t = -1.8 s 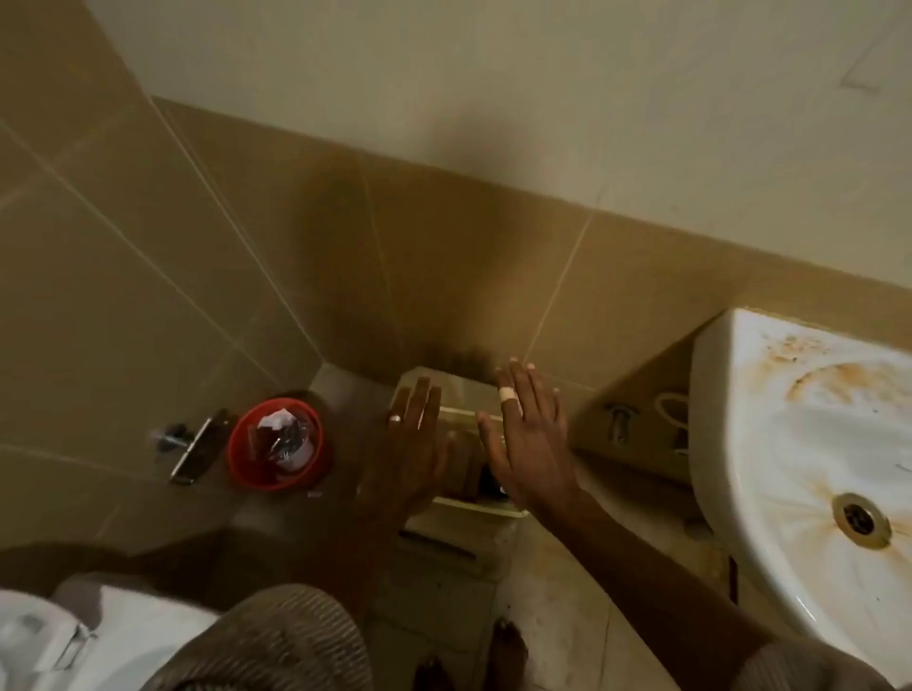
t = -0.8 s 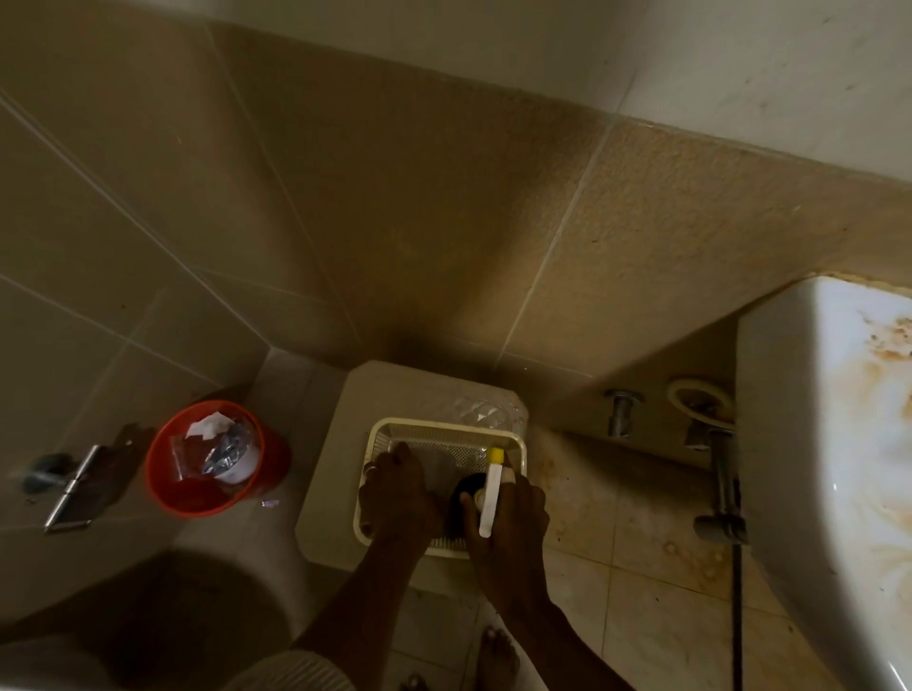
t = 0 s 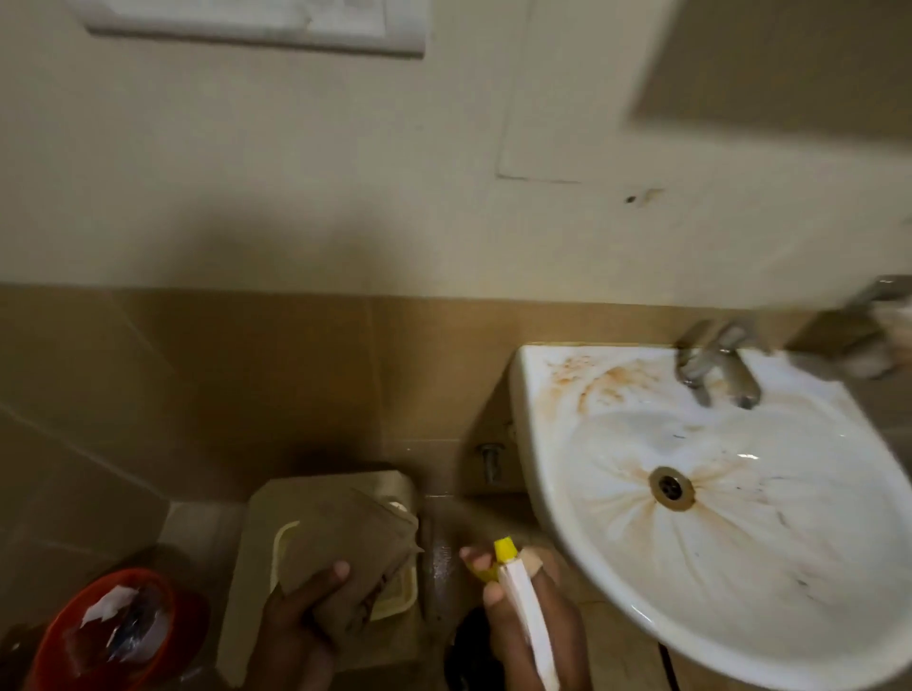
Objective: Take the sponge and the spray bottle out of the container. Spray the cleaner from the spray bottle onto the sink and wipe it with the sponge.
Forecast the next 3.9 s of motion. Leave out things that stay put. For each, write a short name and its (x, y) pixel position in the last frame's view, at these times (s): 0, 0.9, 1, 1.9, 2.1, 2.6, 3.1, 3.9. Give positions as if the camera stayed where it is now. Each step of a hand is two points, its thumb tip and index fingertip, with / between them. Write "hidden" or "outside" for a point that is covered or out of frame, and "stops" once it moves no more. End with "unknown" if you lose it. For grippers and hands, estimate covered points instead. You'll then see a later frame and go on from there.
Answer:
gray-brown scrub sponge: (351, 549) (589, 361) (597, 357) (618, 353) (613, 356) (599, 367) (588, 376) (613, 379)
black spray bottle with white and yellow trigger: (487, 641) (860, 644) (875, 640) outside outside outside outside (854, 633)
left hand: (354, 560)/(359, 540) (592, 386)/(593, 357) (592, 384)/(593, 355) (608, 388)/(602, 352) (607, 392)/(597, 358) (589, 403)/(581, 359) (577, 410)/(568, 369) (598, 412)/(595, 363)
right hand: (477, 600)/(475, 561) (846, 492)/(826, 520) (857, 483)/(837, 517) outside outside outside (829, 657)/outside (900, 481)/(848, 508)

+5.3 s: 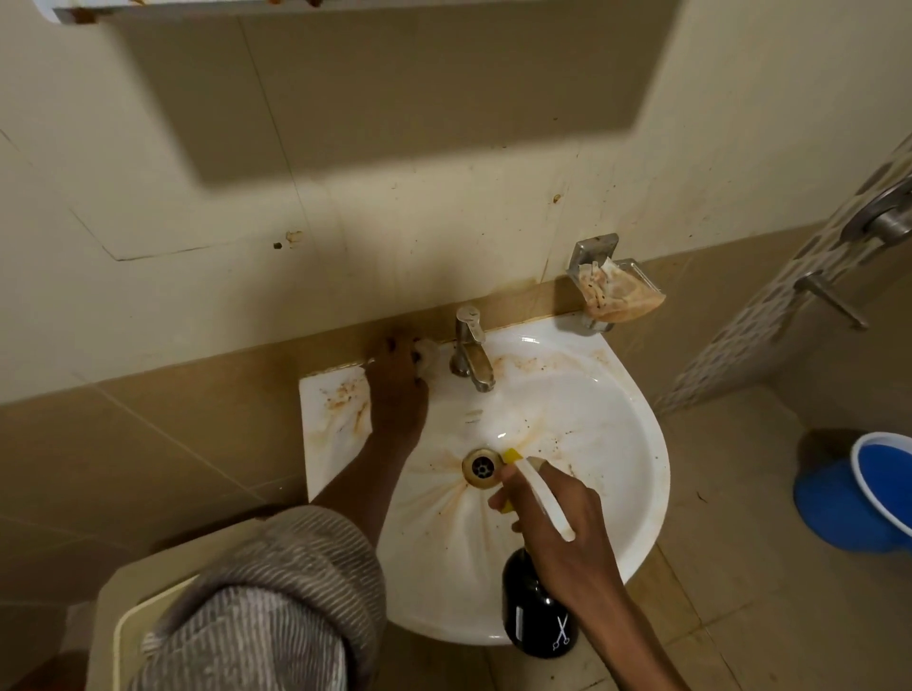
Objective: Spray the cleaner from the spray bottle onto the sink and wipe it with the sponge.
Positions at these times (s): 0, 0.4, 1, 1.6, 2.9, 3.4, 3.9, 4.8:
gray-brown scrub sponge: (423, 356) (402, 358) (405, 400) (347, 433) (363, 388) (336, 447) (355, 548) (353, 481)
black spray bottle with white and yellow trigger: (537, 591) (530, 585) (506, 584) (482, 568) (493, 551) (486, 569) (485, 567) (508, 542)
left hand: (407, 383)/(415, 339) (436, 396)/(442, 352) (384, 409)/(418, 390) (334, 457)/(360, 429) (346, 394)/(376, 380) (320, 476)/(342, 441) (349, 576)/(368, 530) (339, 493)/(355, 456)
right hand: (514, 460)/(494, 489) (516, 474)/(490, 478) (491, 482)/(466, 487) (462, 461)/(439, 466) (484, 459)/(457, 466) (461, 464)/(440, 470) (459, 456)/(438, 462) (496, 431)/(475, 442)

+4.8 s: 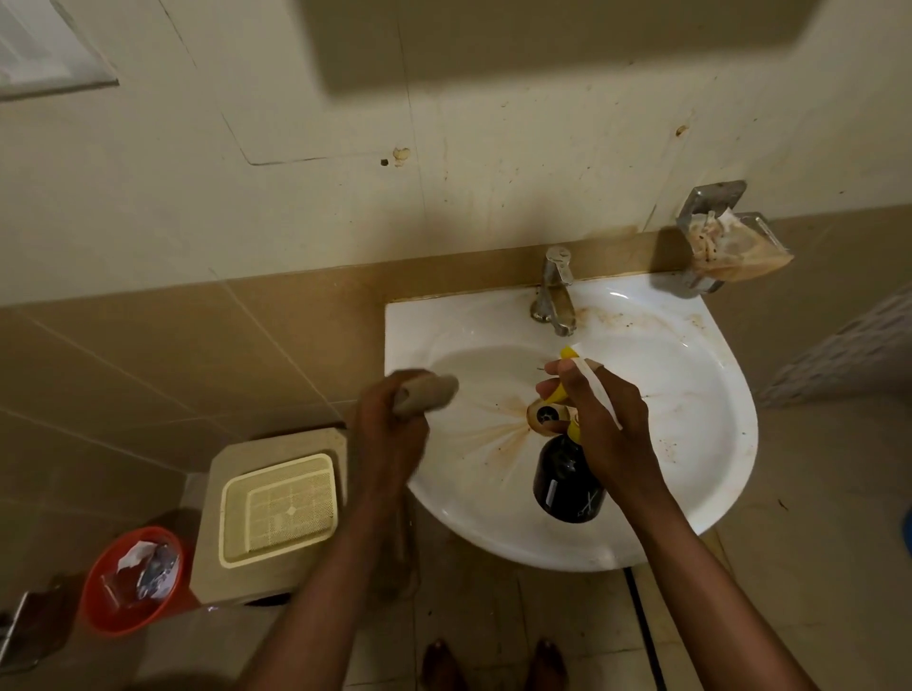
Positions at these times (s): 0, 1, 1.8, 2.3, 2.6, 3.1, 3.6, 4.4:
gray-brown scrub sponge: (426, 393) (473, 408) (442, 432) (503, 439) (442, 392) (549, 469) (465, 383) (557, 460)
black spray bottle with white and yellow trigger: (567, 472) (586, 468) (602, 497) (627, 475) (613, 480) (620, 480) (625, 474) (629, 457)
left hand: (412, 402)/(431, 371) (465, 428)/(488, 396) (503, 473)/(480, 445) (510, 448)/(507, 425) (472, 450)/(465, 413) (566, 479)/(539, 461) (489, 394)/(453, 386) (580, 483)/(568, 461)
right hand: (570, 366)/(547, 374) (588, 364)/(565, 371) (607, 389)/(581, 390) (637, 368)/(609, 370) (625, 379)/(597, 379) (630, 374)/(603, 376) (641, 371)/(610, 376) (639, 350)/(611, 360)

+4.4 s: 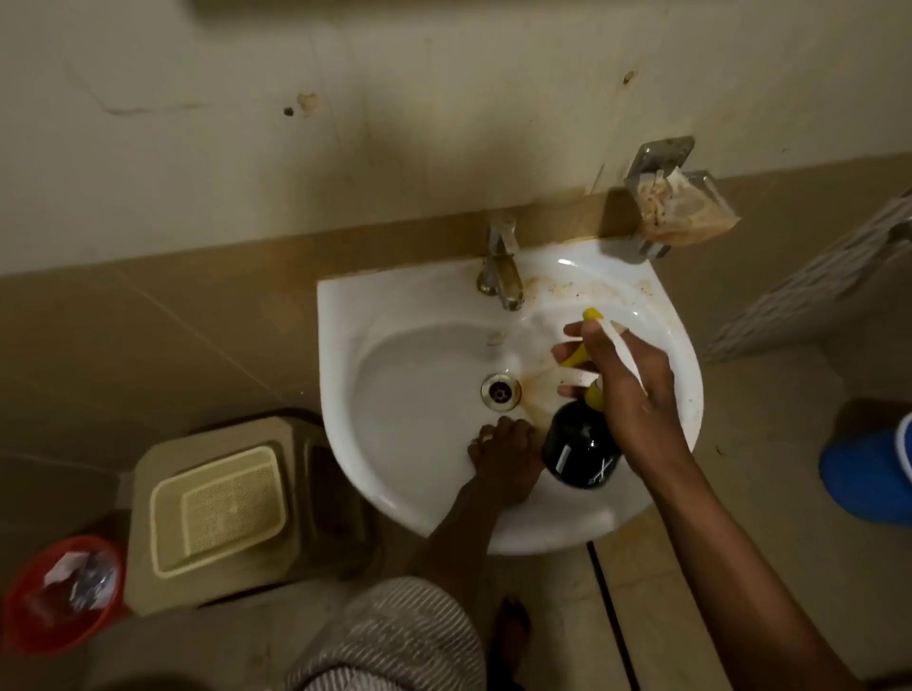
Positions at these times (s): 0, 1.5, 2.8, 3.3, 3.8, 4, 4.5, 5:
gray-brown scrub sponge: (513, 435) (481, 451) (600, 502) (547, 499) (544, 448) (431, 407) (355, 377) (384, 274)
black spray bottle with white and yellow trigger: (583, 435) (633, 461) (693, 479) (676, 468) (657, 470) (593, 478) (557, 494) (563, 494)
left hand: (537, 457)/(524, 433) (494, 455)/(465, 440) (648, 509)/(627, 486) (571, 508)/(547, 491) (544, 442)/(518, 435) (443, 398)/(420, 397) (368, 372)/(344, 376) (384, 282)/(384, 285)
right hand: (593, 322)/(563, 332) (667, 331)/(627, 339) (759, 351)/(699, 361) (728, 343)/(679, 348) (642, 346)/(610, 357) (559, 358)/(542, 391) (494, 384)/(492, 419) (511, 395)/(496, 421)

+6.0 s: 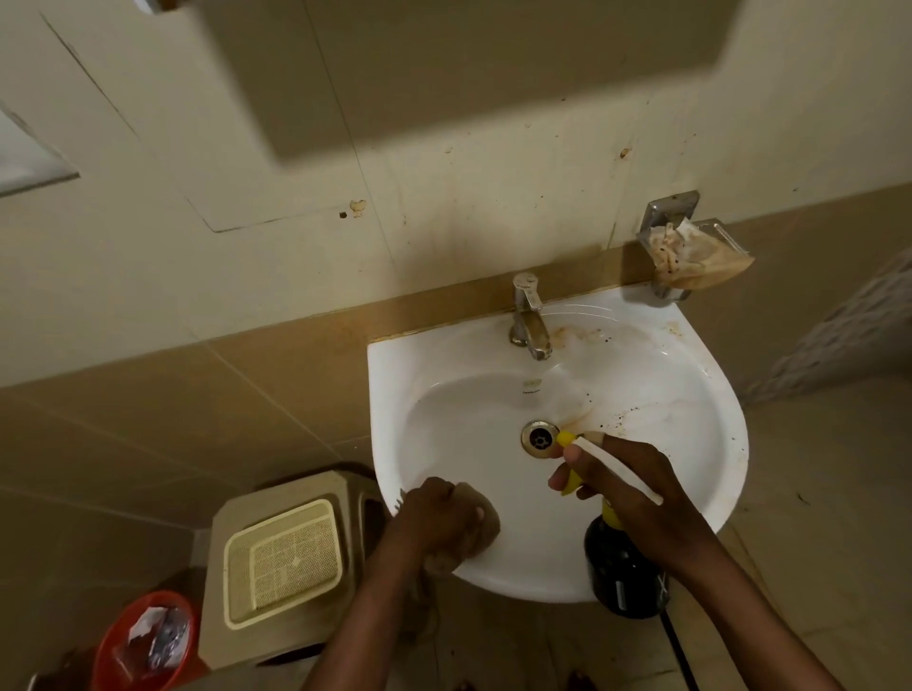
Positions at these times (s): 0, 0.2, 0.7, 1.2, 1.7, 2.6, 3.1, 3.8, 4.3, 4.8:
gray-brown scrub sponge: (467, 516) (470, 419) (415, 440) (540, 522) (463, 473) (638, 571) (537, 571) (660, 565) (525, 452) (542, 445)
black spray bottle with white and yellow trigger: (624, 558) (652, 552) (651, 571) (686, 546) (707, 529) (746, 511) (748, 529) (839, 571) (810, 666) outside
left hand: (474, 490)/(467, 506) (476, 418)/(467, 412) (448, 470)/(442, 451) (561, 525)/(538, 517) (489, 481)/(467, 466) (667, 588)/(643, 579) (552, 576)/(529, 573) (697, 566)/(653, 555) (542, 446)/(519, 450) (558, 444)/(527, 448)
right hand: (583, 447)/(558, 463) (611, 439)/(586, 457) (611, 451)/(585, 471) (654, 421)/(621, 433) (684, 405)/(647, 415) (738, 377)/(693, 390) (742, 392)/(697, 403) (844, 420)/(785, 425) (731, 490)/(714, 525) (700, 548)/(697, 604)

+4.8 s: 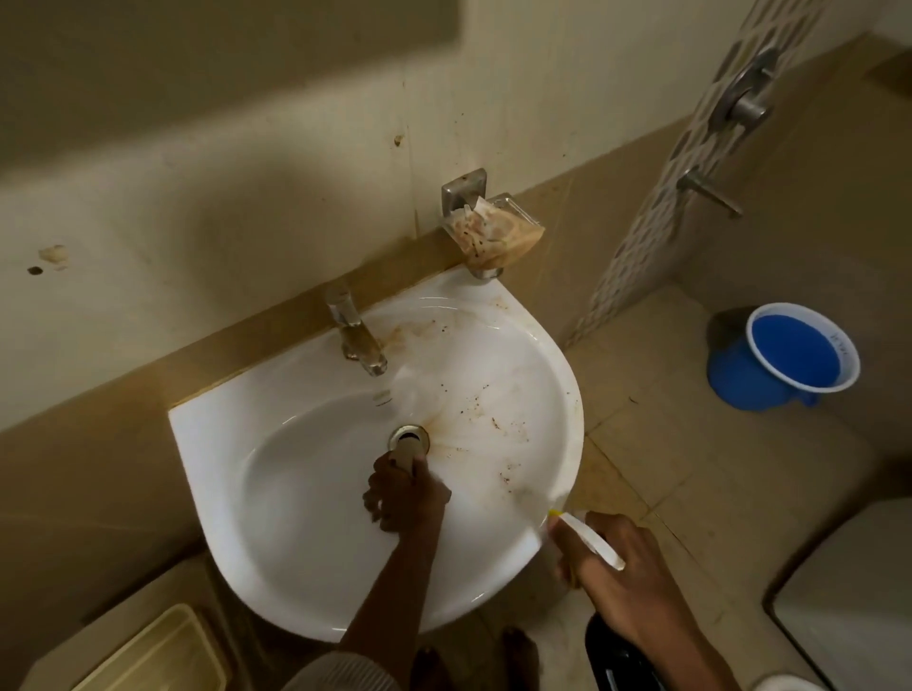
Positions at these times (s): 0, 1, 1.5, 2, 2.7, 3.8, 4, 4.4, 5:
gray-brown scrub sponge: (408, 454) (519, 485) (530, 489) (506, 502) (616, 472) (566, 391) (595, 397) (590, 508) (407, 420)
black spray bottle with white and yellow trigger: (620, 653) (651, 589) (660, 585) (669, 609) (708, 578) (690, 513) (696, 529) (698, 542) (685, 531)
left hand: (422, 450)/(395, 461) (518, 490)/(508, 481) (537, 498)/(553, 493) (501, 492)/(493, 479) (628, 495)/(626, 473) (578, 387)/(553, 375) (613, 419)/(600, 398) (594, 520)/(581, 511) (417, 418)/(413, 435)
right hand: (560, 516)/(568, 572) (628, 450)/(603, 479) (671, 449)/(634, 468) (685, 469)/(645, 478) (740, 447)/(684, 451) (704, 398)/(668, 410) (714, 411)/(673, 421) (716, 417)/(674, 433) (715, 418)/(648, 407)

